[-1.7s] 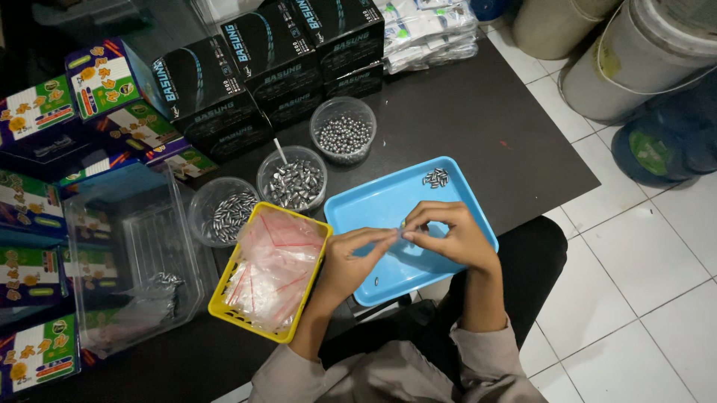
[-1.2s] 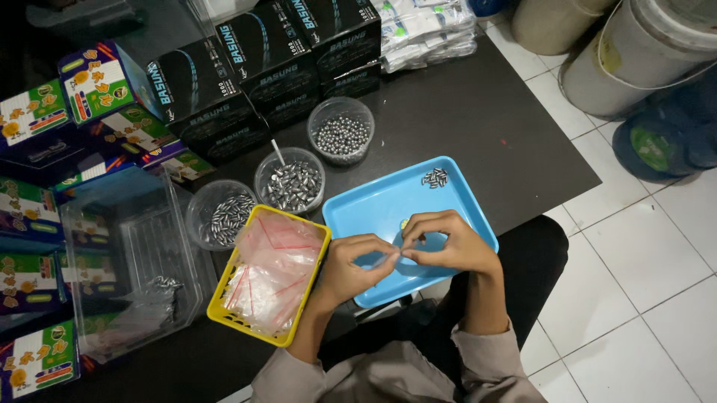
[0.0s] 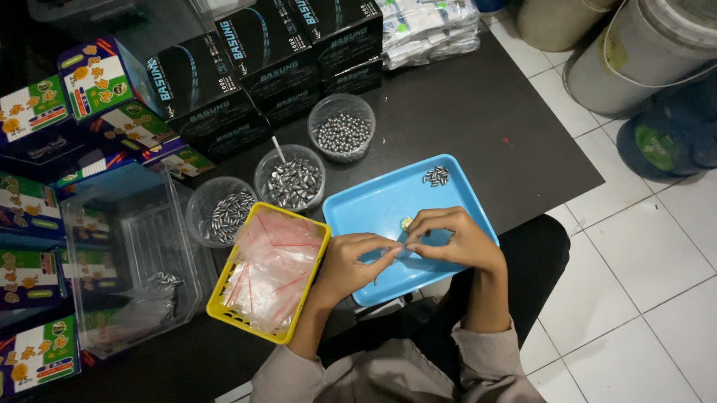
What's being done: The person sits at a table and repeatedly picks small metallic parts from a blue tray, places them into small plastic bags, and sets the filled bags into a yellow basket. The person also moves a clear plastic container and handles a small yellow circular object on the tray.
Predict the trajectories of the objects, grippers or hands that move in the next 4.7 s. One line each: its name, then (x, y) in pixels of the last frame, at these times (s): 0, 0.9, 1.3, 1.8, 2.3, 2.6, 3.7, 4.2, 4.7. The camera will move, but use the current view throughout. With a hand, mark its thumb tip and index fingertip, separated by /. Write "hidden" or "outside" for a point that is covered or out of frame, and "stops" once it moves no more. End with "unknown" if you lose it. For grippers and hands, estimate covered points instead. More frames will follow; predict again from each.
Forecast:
small clear zip bag with metal parts: (398, 256) (401, 255) (401, 256) (403, 258) (407, 259) (405, 255) (325, 305) (165, 287) (158, 257)
left hand: (397, 247)/(404, 247) (398, 248)/(403, 253) (395, 248)/(401, 251) (398, 251)/(403, 254) (399, 257)/(403, 258) (394, 252)/(399, 250) (318, 326)/(318, 334) (121, 329)/(130, 307) (104, 295)/(107, 304)
right hand: (407, 246)/(407, 248) (410, 245)/(411, 249) (408, 249)/(408, 244) (409, 244)/(410, 250) (419, 247)/(419, 252) (416, 242)/(418, 244) (332, 307)/(328, 265) (129, 310)/(132, 298) (129, 254)/(131, 250)

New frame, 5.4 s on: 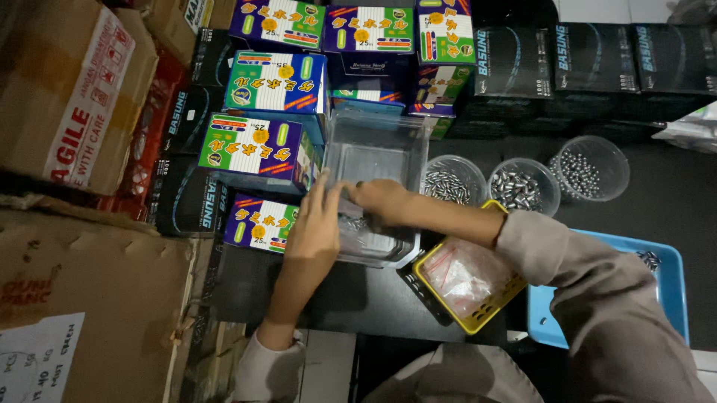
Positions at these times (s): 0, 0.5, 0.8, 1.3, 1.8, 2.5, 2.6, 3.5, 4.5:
small clear zip bag with metal parts: (352, 213) (347, 221) (357, 215) (331, 211) stops
small clear zip bag: hidden hidden hidden hidden (495, 272) (524, 294) (532, 305) (633, 376) (621, 366)
left hand: (329, 220)/(342, 183) (328, 212)/(341, 185) (382, 240)/(395, 222) (472, 288)/(482, 272) (468, 273)/(470, 260) (506, 296)/(503, 299) (537, 307)/(531, 309) (653, 374)/(632, 368) (627, 360)/(621, 352)
right hand: (379, 220)/(357, 198) (355, 210)/(350, 198) (432, 221)/(422, 215) (481, 281)/(482, 259) (519, 271)/(511, 266) (537, 304)/(541, 285) (534, 311)/(539, 295) (651, 363)/(647, 350) (632, 377)/(623, 367)

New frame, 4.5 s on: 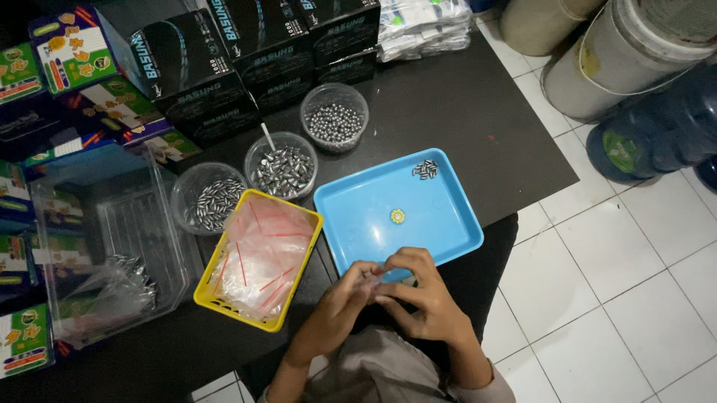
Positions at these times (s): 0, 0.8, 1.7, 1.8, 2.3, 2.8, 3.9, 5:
small clear zip bag: (373, 291) (379, 291) (389, 239) (389, 238) (390, 240) (386, 243) (382, 248) (358, 249)
bunch of small metal parts: (425, 170) (425, 170) (427, 162) (427, 161) (425, 161) (416, 172) (389, 185) (393, 256)
left hand: (369, 284)/(382, 275) (380, 285)/(393, 267) (399, 241)/(395, 231) (399, 240)/(396, 231) (399, 241)/(396, 231) (395, 244)/(392, 231) (390, 251)/(390, 239) (360, 241)/(364, 233)
right hand: (379, 298)/(374, 291) (395, 286)/(386, 292) (424, 178)/(421, 154) (424, 177)/(421, 154) (424, 179)/(417, 163) (411, 190)/(406, 180) (389, 199)/(384, 181) (419, 268)/(405, 246)

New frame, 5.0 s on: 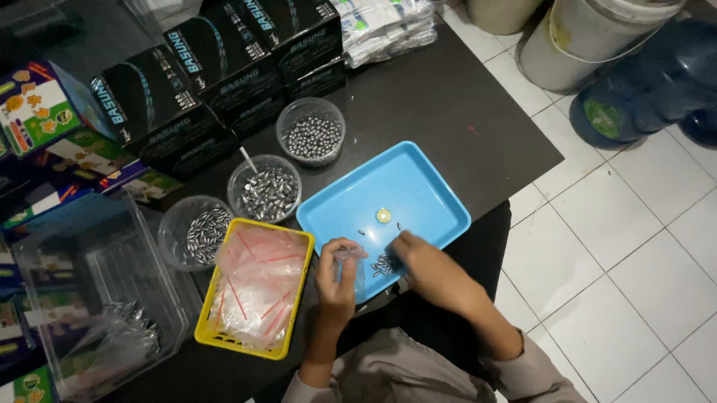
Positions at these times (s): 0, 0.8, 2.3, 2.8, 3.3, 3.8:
small clear zip bag: (348, 264) (330, 300) (344, 277) (354, 278) (341, 267) (343, 257)
empty clear zip bag: hidden (347, 325) (200, 370) stops
bunch of small metal parts: (387, 263) (363, 269) (366, 282) (357, 275) (346, 283) (327, 297)
left hand: (348, 256)/(352, 246) (343, 297)/(330, 279) (358, 279)/(344, 259) (381, 280)/(367, 253) (360, 263)/(346, 245) (360, 250)/(350, 239)
right hand: (413, 271)/(396, 252) (378, 263)/(353, 245) (370, 285)/(359, 271) (358, 281)/(360, 271) (347, 273)/(352, 268) (370, 260)/(370, 252)

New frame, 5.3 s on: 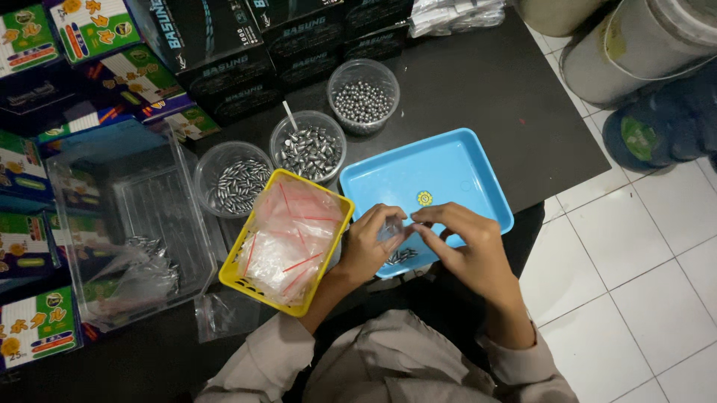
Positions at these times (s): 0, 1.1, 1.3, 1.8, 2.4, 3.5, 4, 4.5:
right hand: (416, 229)/(412, 221) (392, 271)/(395, 270) (399, 263)/(397, 263) (400, 233)/(391, 231) (401, 227)/(396, 221) (387, 262)/(392, 262) (399, 229)/(396, 222) (385, 229)/(382, 226)

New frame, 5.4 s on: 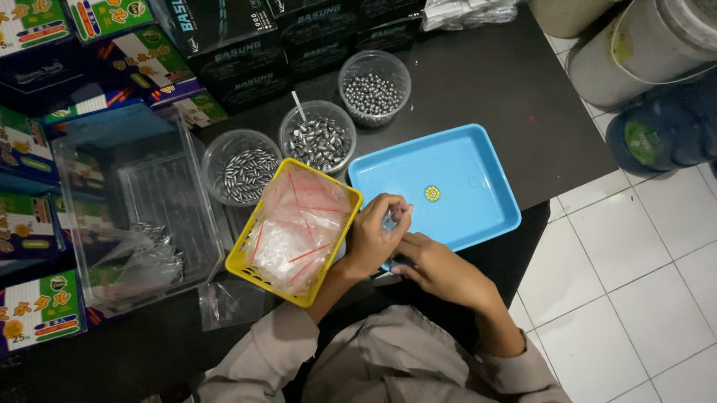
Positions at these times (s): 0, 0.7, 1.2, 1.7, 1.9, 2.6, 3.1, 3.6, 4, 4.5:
right hand: (394, 264)/(380, 246) (404, 251)/(403, 249) (403, 231)/(402, 226) (423, 217)/(422, 216) (398, 259)/(398, 239) (389, 276)/(387, 270) (425, 230)/(423, 227) (403, 223)/(397, 222) (398, 222)/(392, 222) (393, 225)/(395, 222)

